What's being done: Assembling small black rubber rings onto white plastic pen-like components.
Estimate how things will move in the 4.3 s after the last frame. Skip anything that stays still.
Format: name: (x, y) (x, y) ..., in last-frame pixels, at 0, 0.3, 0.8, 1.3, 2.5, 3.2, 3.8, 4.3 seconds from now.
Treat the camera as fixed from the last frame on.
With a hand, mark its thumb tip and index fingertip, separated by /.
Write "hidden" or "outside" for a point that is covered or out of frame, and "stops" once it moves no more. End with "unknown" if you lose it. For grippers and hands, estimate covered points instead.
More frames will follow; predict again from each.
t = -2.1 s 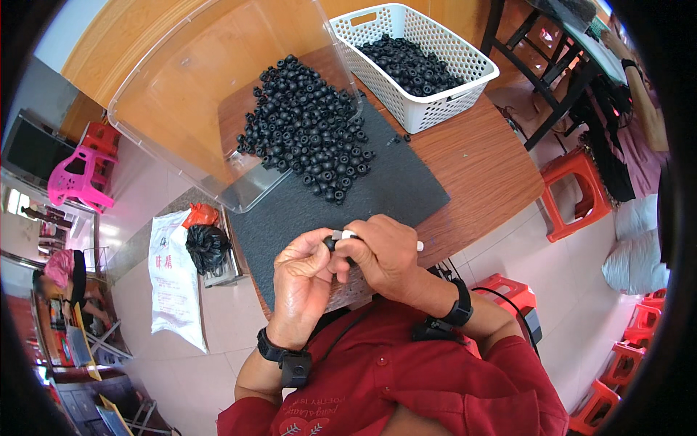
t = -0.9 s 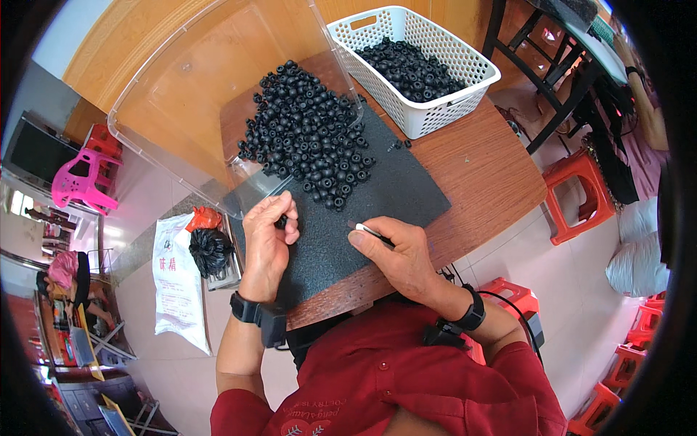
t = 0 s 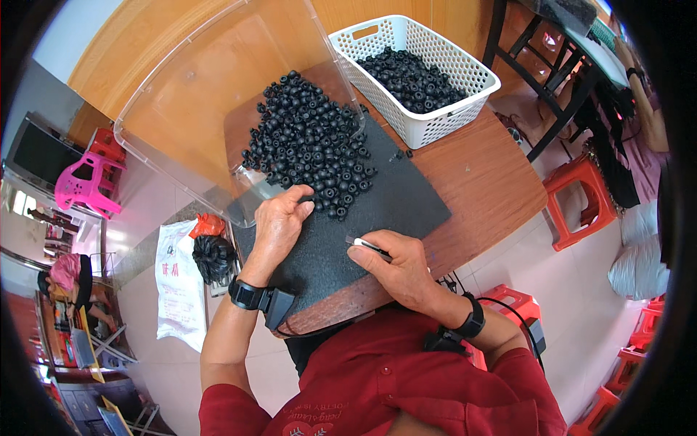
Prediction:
small black rubber ring: (306, 199) (310, 208) (317, 226) (327, 249) (326, 257) stops
left hand: (309, 203)/(307, 195) (295, 217)/(292, 215) (298, 227)/(298, 226) (316, 249)/(326, 236) (318, 256)/(327, 247) (321, 260)/(331, 248) stops
right hand: (355, 253)/(360, 251) (356, 253)/(362, 250) (354, 259)/(357, 255) (344, 257)/(348, 249) (347, 255)/(351, 256) (346, 261)/(355, 262) (338, 270)/(356, 258) (350, 255)/(358, 253)

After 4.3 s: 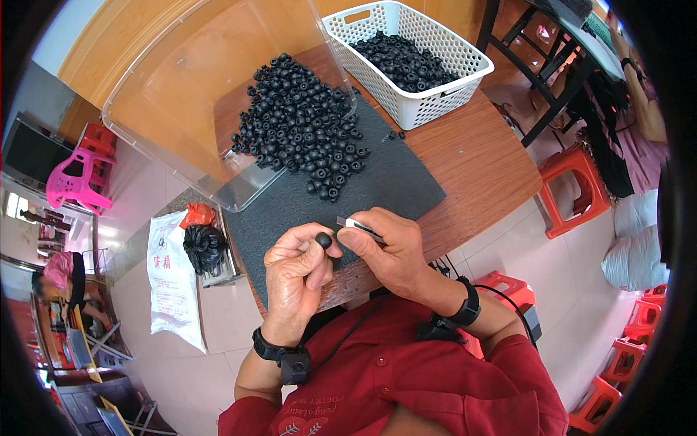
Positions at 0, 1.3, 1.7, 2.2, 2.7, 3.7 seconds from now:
white craft knife: (370, 232) (372, 230) (413, 215) (423, 213) (403, 223) (389, 229)
small black rubber ring: (323, 240) (332, 237) (385, 97) hidden hidden hidden
left hand: (316, 239)/(325, 230) (324, 235)/(333, 228) (382, 88)/(384, 96) (338, 95)/(337, 85) (309, 203)/(310, 185) (303, 207)/(300, 196)
right hand: (344, 236)/(352, 234) (347, 230)/(351, 227) (390, 213)/(391, 214) (399, 214)/(403, 213) (379, 227)/(385, 224) (367, 231)/(371, 228)

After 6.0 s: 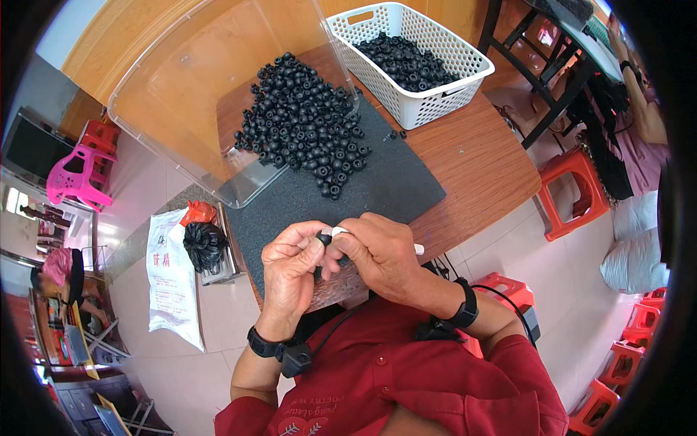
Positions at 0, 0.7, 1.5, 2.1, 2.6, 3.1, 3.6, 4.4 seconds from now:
white craft knife: (370, 240) (372, 238) (378, 242) (370, 230) (368, 234) (382, 224) (380, 229) (376, 231)
small black rubber ring: hidden hidden hidden hidden hidden hidden (318, 173) (302, 203)
left hand: (318, 239)/(326, 228) (318, 239)/(324, 229) (315, 246)/(328, 237) (319, 240)/(330, 228) (314, 230)/(325, 227) (317, 174)/(312, 171) (324, 177)/(314, 170) (308, 209)/(299, 200)
right hand: (341, 236)/(348, 247) (340, 237)/(351, 242) (335, 253)/(349, 235) (345, 233)/(348, 229) (339, 235)/(348, 232) (356, 225)/(368, 226) (352, 229)/(359, 225) (349, 234)/(356, 228)

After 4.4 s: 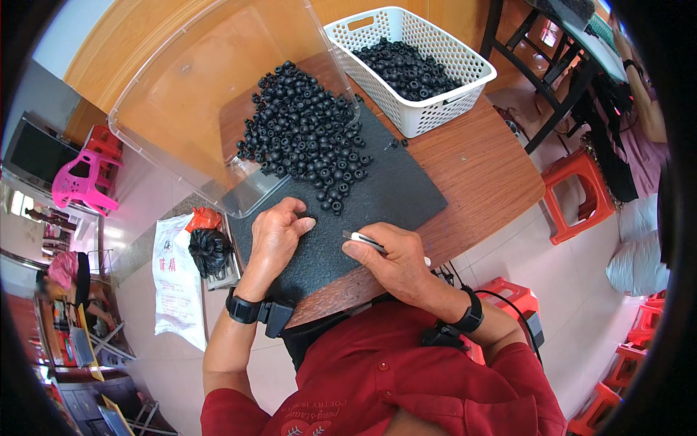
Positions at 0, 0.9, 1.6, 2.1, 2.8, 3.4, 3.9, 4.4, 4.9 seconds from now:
small black rubber ring: (304, 216) (305, 229) (326, 241) (324, 243) (323, 245) (323, 246) (327, 248) (331, 247) (328, 243)
left hand: (310, 222)/(301, 212) (293, 225)/(303, 219) (315, 238)/(329, 233) (312, 242)/(328, 236) (313, 248)/(324, 237) (317, 248)/(323, 236) (320, 250)/(327, 239) (321, 249)/(333, 241) (322, 247)/(328, 234)
right hand: (349, 248)/(357, 242) (347, 249)/(353, 242) (335, 244)/(344, 239) (339, 242)/(348, 241) (338, 242)/(347, 248) (335, 250)/(351, 252) (334, 258)/(355, 251) (338, 259)/(353, 252) (337, 247)/(346, 245)

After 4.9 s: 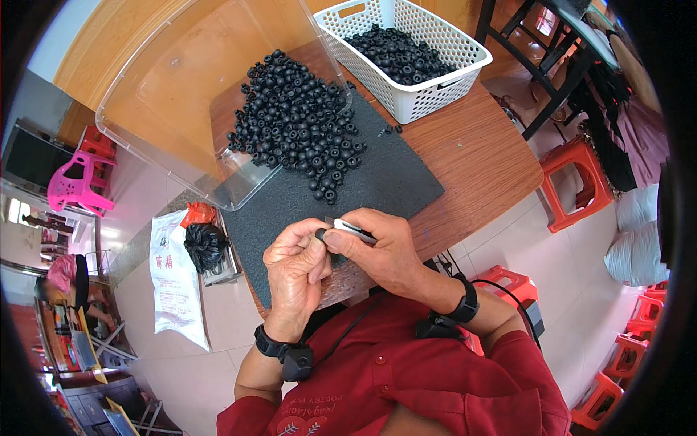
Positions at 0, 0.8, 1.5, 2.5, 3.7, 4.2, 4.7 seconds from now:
white craft knife: (363, 232) (362, 234) (362, 238) (412, 211) (396, 223) (376, 234) (359, 238)
left hand: (316, 238)/(321, 224) (312, 243)/(324, 229) (313, 246)/(325, 232) (394, 21)/(383, 24) (304, 216)/(310, 201) (311, 228)/(311, 211) (311, 241)/(318, 225)
right hand: (331, 237)/(340, 235) (334, 238)/(335, 237) (331, 244)/(336, 243) (393, 212)/(392, 211) (374, 227)/(374, 223) (349, 241)/(355, 232) (330, 244)/(333, 235)

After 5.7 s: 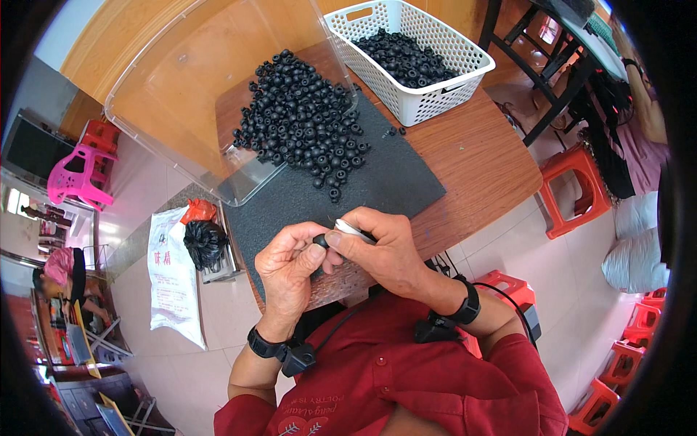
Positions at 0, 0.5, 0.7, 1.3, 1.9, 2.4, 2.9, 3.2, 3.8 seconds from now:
white craft knife: (362, 233) (364, 236) (367, 239) (369, 239) (376, 240) (374, 240) (366, 232) (366, 235) (388, 220)
left hand: (323, 246)/(324, 230) (310, 239)/(319, 227) (309, 238)/(319, 228) (312, 238)/(322, 229) (314, 243)/(322, 233) (320, 241)/(335, 233) (319, 237)/(328, 225) (315, 235)/(329, 230) (332, 197)/(322, 198)
right hand: (334, 236)/(337, 243) (339, 236)/(338, 233) (339, 234)/(338, 234) (338, 235)/(347, 245) (332, 246)/(354, 242) (336, 248)/(345, 234) (337, 238)/(342, 230) (340, 240)/(344, 232) (364, 221)/(373, 218)

